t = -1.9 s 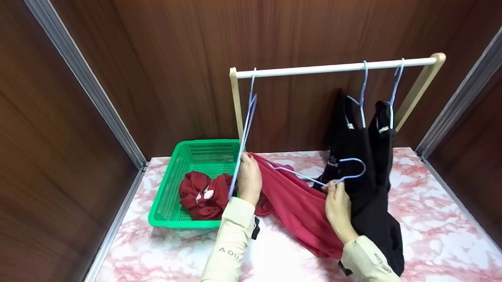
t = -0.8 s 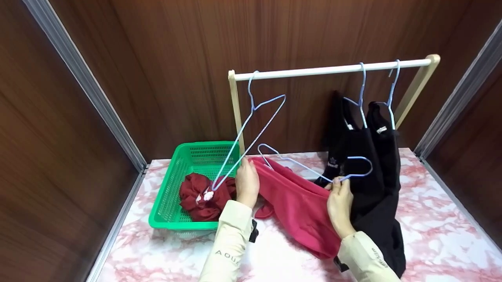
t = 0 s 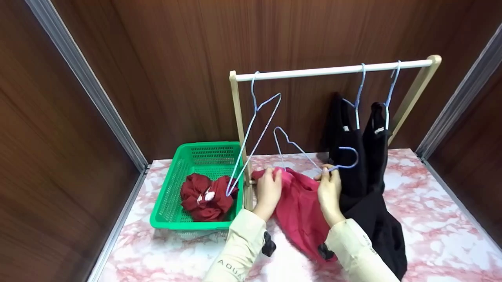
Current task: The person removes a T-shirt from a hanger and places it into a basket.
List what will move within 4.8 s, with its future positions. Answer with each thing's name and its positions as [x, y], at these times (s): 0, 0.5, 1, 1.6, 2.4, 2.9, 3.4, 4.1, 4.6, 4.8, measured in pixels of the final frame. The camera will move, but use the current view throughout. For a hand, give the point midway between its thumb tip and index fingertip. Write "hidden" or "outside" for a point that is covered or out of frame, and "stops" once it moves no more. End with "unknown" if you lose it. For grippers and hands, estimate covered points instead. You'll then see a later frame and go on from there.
crimson T-shirt: [300, 210] [299, 211] [297, 216] [289, 216] [287, 212] [286, 220] [284, 224] stops
blue wire hanger: [311, 168] [304, 164] [300, 164] [300, 162] [298, 158] [307, 148] [322, 146] [330, 154] [332, 158] [328, 158]
left hand: [282, 169] [301, 183] [297, 189] [284, 190] [275, 185] [272, 194] [264, 197] [264, 206] [272, 214] [279, 216]
right hand: [327, 166] [316, 159] [311, 159] [311, 160] [308, 160] [313, 151] [325, 143] [340, 140] [335, 143] [332, 147]

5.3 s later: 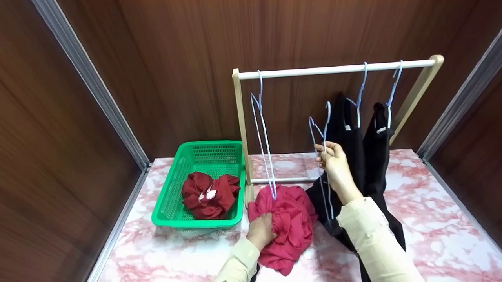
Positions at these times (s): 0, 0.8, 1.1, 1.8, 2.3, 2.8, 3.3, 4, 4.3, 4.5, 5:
crimson T-shirt: [285, 226] [274, 208] [257, 189] [216, 173] [191, 173] [208, 177] [212, 174] stops
blue wire hanger: [322, 157] [318, 153] [316, 152] [310, 142] [304, 133] [293, 135] [285, 139] [277, 140] stops
left hand: [277, 224] [264, 190] [245, 177] [199, 166] [180, 172] [206, 175] [216, 176] [169, 192] [167, 193] [168, 194] [165, 198]
right hand: [326, 146] [324, 139] [321, 140] [317, 135] [312, 123] [301, 122] [293, 123] [288, 126] [285, 127] stops

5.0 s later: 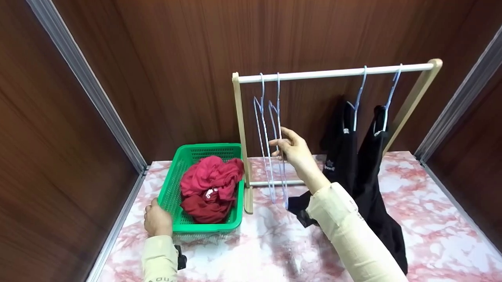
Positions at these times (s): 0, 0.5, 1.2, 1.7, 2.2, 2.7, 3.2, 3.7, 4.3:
black T-shirt: [341, 164] [341, 164] [341, 164] [341, 181] [340, 181] [336, 180] [329, 176] [319, 175] [317, 184]
blue wire hanger: [355, 112] [355, 112] [355, 112] [356, 112] [354, 112] [349, 112] [340, 109] [332, 110] [332, 134]
right hand: [283, 131] [282, 132] [318, 119] [360, 122] [353, 126] [348, 125] [340, 121] [334, 126] [333, 150]

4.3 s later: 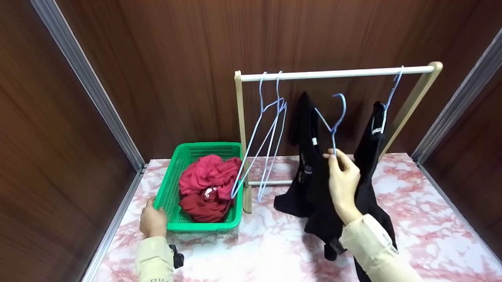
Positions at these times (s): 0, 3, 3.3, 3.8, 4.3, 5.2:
black T-shirt: [318, 184] [317, 205] [316, 205] [318, 205] [320, 204] [322, 206]
blue wire hanger: [333, 134] [316, 187] [311, 187] [319, 190] [324, 190] [326, 189]
left hand: [161, 200] [285, 169] [279, 170] [267, 166] [260, 166] [259, 167]
right hand: [334, 150] [325, 185] [316, 184] [329, 187] [336, 188] [341, 188]

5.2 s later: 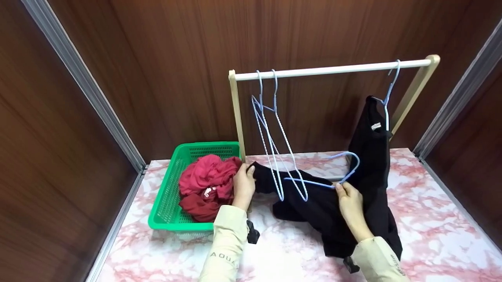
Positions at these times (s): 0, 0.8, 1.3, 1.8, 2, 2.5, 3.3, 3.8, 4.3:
black T-shirt: [316, 204] [317, 203] [313, 210] [311, 214] [311, 216] [305, 213] [300, 207] [298, 211] [296, 212]
blue wire hanger: [325, 186] [328, 179] [327, 169] [324, 164] [324, 164] [324, 164] [313, 158] [322, 155] [321, 154]
left hand: [257, 165] [269, 177] [296, 183] [316, 200] [312, 202] [298, 198] [291, 192] [286, 190] [280, 188]
right hand: [340, 185] [345, 180] [344, 174] [342, 169] [341, 168] [341, 167] [329, 168] [340, 157] [332, 156]

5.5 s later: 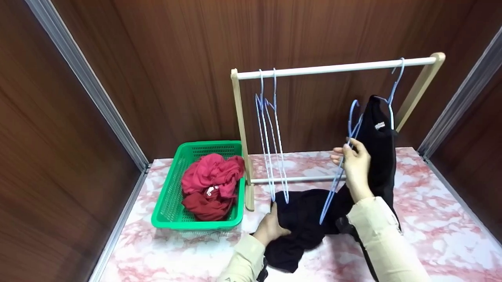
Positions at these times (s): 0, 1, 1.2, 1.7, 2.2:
black T-shirt: [300, 221] [285, 208] [271, 205] [246, 191] [221, 176]
blue wire hanger: [345, 161] [335, 160] [334, 158] [330, 148] [327, 148]
left hand: [286, 215] [272, 193] [261, 187] [231, 175] [204, 164]
right hand: [350, 140] [340, 138] [340, 135] [336, 122] [330, 116]

